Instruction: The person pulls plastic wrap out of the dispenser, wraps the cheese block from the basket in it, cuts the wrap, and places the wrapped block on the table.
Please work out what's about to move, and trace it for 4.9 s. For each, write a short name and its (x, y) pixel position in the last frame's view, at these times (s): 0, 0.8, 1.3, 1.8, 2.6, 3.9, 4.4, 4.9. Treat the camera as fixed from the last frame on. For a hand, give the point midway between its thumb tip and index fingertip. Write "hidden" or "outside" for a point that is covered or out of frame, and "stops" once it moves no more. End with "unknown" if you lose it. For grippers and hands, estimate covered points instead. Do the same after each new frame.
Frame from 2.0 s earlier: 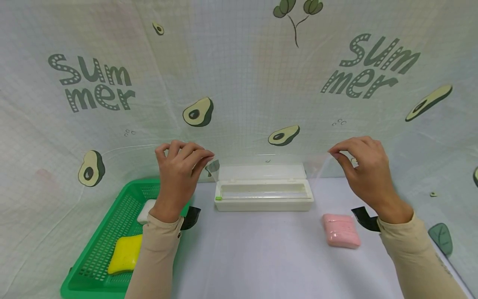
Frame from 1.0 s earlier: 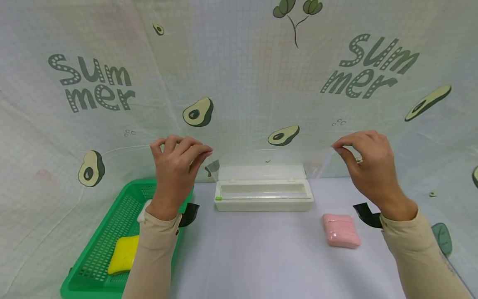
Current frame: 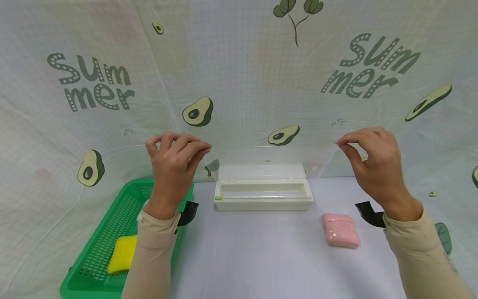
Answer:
clear plastic wrap sheet: (269, 164) (272, 173) (271, 206) (271, 243) (266, 250) (264, 255) stops
left hand: (208, 146) (209, 161) (211, 229) (223, 290) outside (158, 242) (142, 251) (138, 250)
right hand: (346, 142) (351, 152) (357, 213) (342, 279) outside stops

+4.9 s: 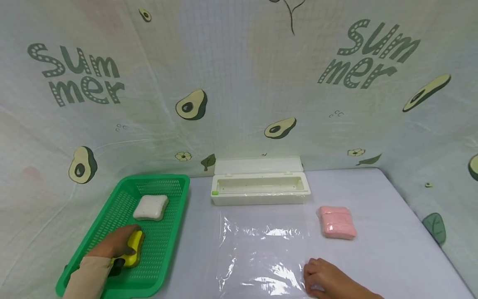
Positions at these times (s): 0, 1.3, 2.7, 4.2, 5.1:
yellow cheese block: (128, 248) (144, 231) (232, 241) (268, 259) (266, 254)
left hand: (135, 247) (145, 228) (235, 239) (282, 255) (234, 295)

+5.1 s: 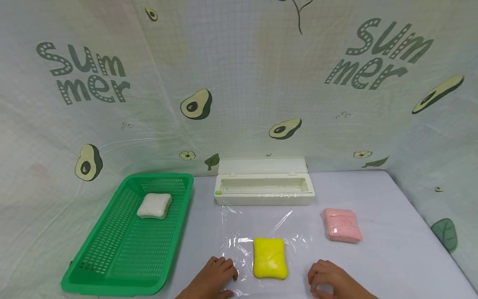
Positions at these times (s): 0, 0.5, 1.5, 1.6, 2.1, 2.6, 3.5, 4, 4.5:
clear plastic wrap sheet: (267, 250) (267, 249) (266, 237) (266, 238) (266, 238) (266, 237) (266, 232) (266, 226) (266, 222)
yellow cheese block: (270, 258) (270, 258) (270, 258) (270, 258) (270, 258) (269, 253) (269, 246) (269, 239) (268, 228)
left hand: (236, 295) (233, 294) (233, 268) (231, 266) (249, 268) (264, 276) (265, 261) (264, 248) (263, 233)
right hand: outside (314, 291) (307, 267) (308, 266) (290, 271) (279, 273) (279, 257) (278, 248) (277, 231)

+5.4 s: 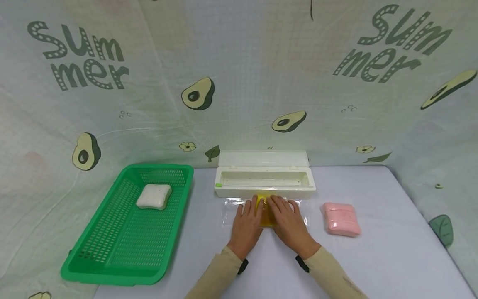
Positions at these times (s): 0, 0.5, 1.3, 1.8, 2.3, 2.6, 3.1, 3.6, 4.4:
left hand: (264, 217) (265, 213) (224, 185) stops
right hand: (274, 214) (272, 214) (272, 214) (272, 214) (244, 205) (226, 193) (219, 186) (225, 186) (229, 186)

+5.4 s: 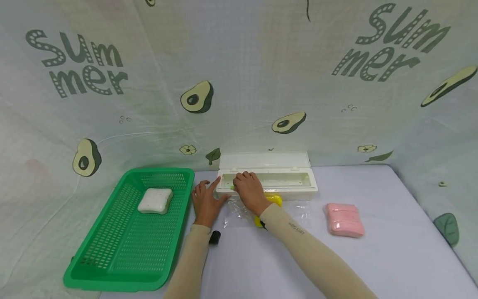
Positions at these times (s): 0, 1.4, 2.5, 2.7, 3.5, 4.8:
clear plastic wrap sheet: (270, 212) (270, 212) (270, 212) (270, 212) (268, 211) (268, 233)
yellow cheese block: (269, 211) (269, 211) (269, 211) (269, 211) (269, 211) (269, 233)
small green cutter slider: (235, 188) (273, 187) (313, 188) (313, 187) hidden (311, 187)
left hand: (224, 187) (224, 187) (225, 188) (224, 188) (233, 201) (235, 215)
right hand: (235, 188) (274, 190) (320, 189) (319, 190) (301, 194) (302, 244)

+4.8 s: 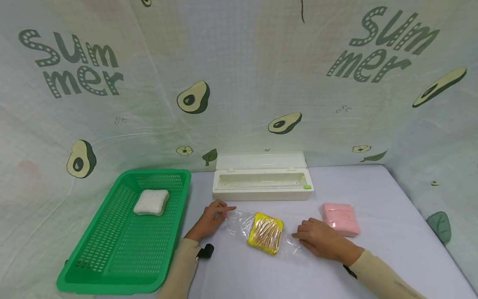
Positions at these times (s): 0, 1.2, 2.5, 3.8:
left hand: (232, 215) (277, 263) (258, 241) (264, 247)
right hand: (299, 243) (286, 241) (269, 240) (269, 245)

